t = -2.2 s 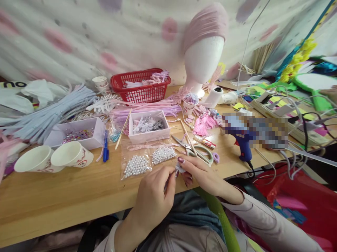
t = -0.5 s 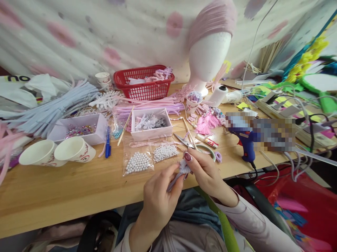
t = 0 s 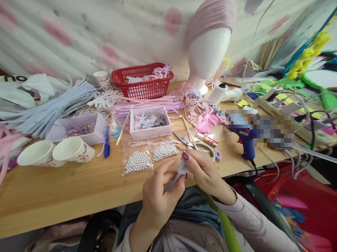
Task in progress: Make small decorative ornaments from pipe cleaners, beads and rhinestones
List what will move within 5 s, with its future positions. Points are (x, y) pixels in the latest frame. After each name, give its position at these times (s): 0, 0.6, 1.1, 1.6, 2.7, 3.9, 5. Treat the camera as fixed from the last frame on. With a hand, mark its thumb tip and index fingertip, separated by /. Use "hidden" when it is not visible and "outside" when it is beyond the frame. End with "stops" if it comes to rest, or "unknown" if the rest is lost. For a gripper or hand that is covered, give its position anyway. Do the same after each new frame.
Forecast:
pale blue pipe cleaner flower: (183, 168) (180, 169) (179, 172) (183, 168) (180, 171) (176, 164) (165, 169)
left hand: (180, 175)/(178, 164) (179, 175)/(176, 168) (178, 175)/(179, 173) (179, 174)/(182, 170) (178, 161)/(176, 168) (173, 158)/(171, 163) (170, 166)/(167, 161)
right hand: (183, 154)/(189, 172) (181, 156)/(190, 171) (180, 159)/(189, 174) (183, 156)/(192, 171) (180, 159)/(182, 170) (179, 159)/(178, 165) (180, 170)/(170, 169)

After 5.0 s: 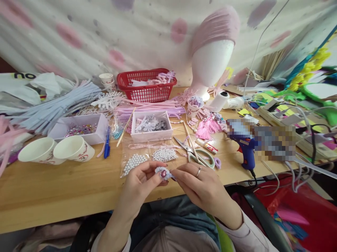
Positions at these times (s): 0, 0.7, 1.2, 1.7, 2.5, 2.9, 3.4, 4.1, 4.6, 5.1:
pale blue pipe cleaner flower: (163, 174) (166, 179) (166, 176) (166, 179) (165, 184) (167, 178) (165, 182) (135, 161) (140, 159) (150, 155)
white-handled scissors: (195, 153) (195, 153) (195, 153) (195, 153) (195, 153) (195, 153) (195, 153) (195, 156) (205, 156) (220, 177)
left hand: (168, 171)/(166, 166) (166, 179)/(173, 177) (170, 174)/(170, 173) (166, 183)/(181, 188) (168, 185)/(174, 187) (169, 177)/(169, 176) (172, 187)/(170, 182) (139, 161)/(133, 158) (141, 162)/(136, 157) (154, 155)/(148, 150)
right hand: (179, 176)/(168, 174) (177, 186)/(173, 188) (183, 179)/(171, 178) (175, 183)/(176, 186) (176, 185)/(177, 188) (175, 185)/(175, 189) (178, 188)/(174, 192) (199, 162)/(199, 158) (211, 158)/(208, 158) (224, 196)/(207, 162)

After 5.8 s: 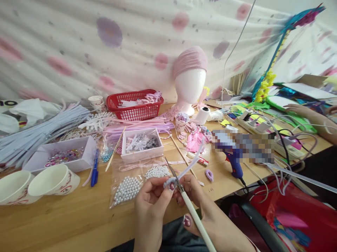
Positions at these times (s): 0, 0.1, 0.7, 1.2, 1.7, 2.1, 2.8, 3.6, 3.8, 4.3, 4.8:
pale blue pipe cleaner flower: (170, 184) (171, 185) (174, 182) (174, 181) (173, 181) (172, 184) (160, 177) (168, 189) (171, 189) (172, 190) (176, 194)
white-handled scissors: (187, 201) (188, 200) (190, 199) (189, 199) (189, 197) (189, 200) (195, 175) (189, 171) stops
left hand: (177, 183)/(169, 182) (177, 183)/(170, 182) (177, 182)/(173, 179) (178, 181)/(173, 178) (177, 182)/(173, 177) (176, 185)/(173, 181) (160, 178)/(157, 170) (170, 187)/(167, 180) (173, 188)/(170, 181) (174, 188)/(170, 183) (177, 184)/(174, 192)
right hand: (178, 223)/(175, 189) (179, 223)/(175, 190) (180, 201)/(179, 190) (175, 205)/(178, 189) (178, 201)/(178, 183) (179, 206)/(177, 185) (192, 175)/(191, 163) (179, 190)/(174, 188) (183, 187)/(179, 188) (191, 193)/(186, 193) (179, 193)/(180, 208)

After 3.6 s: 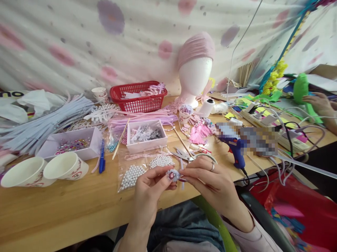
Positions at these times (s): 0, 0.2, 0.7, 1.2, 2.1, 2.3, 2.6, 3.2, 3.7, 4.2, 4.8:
pale blue pipe cleaner flower: (173, 175) (176, 175) (177, 176) (181, 180) (183, 183) (181, 182) (180, 183) (176, 175) (159, 164) (168, 164) (172, 165)
left hand: (175, 173)/(171, 167) (178, 174)/(174, 168) (178, 174)/(174, 170) (182, 171)/(178, 178) (183, 171)/(178, 181) (182, 170)/(177, 181) (181, 171)/(176, 181) (170, 164)/(179, 172) (158, 156)/(163, 159) (171, 169)/(166, 153) (171, 166)/(167, 165)
right hand: (183, 176)/(179, 174) (187, 174)/(183, 174) (195, 179)/(190, 178) (183, 178)/(184, 192) (185, 189)/(182, 192) (189, 186)/(179, 187) (189, 185)/(180, 190) (180, 181)/(174, 192) (210, 179)/(199, 172) (174, 167)/(171, 167) (179, 158)/(176, 170)

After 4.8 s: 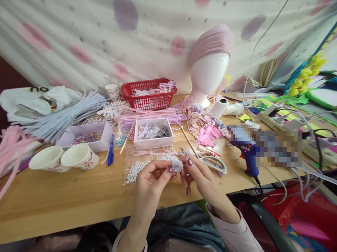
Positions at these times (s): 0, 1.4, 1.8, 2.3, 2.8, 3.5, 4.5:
pale blue pipe cleaner flower: (176, 165) (181, 172) (180, 174) (177, 167) (174, 165) (174, 170) (121, 169)
left hand: (176, 166)/(171, 165) (181, 169)/(182, 182) (182, 172)/(183, 183) (175, 165)/(178, 173) (171, 164)/(171, 167) (175, 170)/(179, 163) (115, 171)/(123, 165)
right hand: (184, 159)/(180, 171) (180, 173)/(187, 186) (179, 169)/(183, 187) (183, 162)/(176, 161) (175, 168)/(175, 167) (176, 165)/(172, 172) (164, 158)/(171, 162)

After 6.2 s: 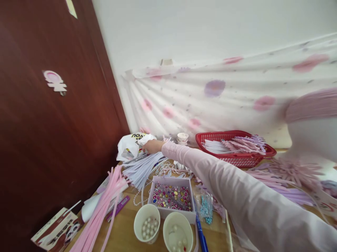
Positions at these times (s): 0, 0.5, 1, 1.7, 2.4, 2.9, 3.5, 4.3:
silver rhinestone strip: hidden (132, 133) (159, 170) hidden outside outside outside hidden
left hand: (112, 166)/(119, 166) (145, 174)/(138, 168) outside unknown
right hand: (145, 154)/(143, 151) (143, 140)/(142, 136) (233, 178)/(215, 184) unknown

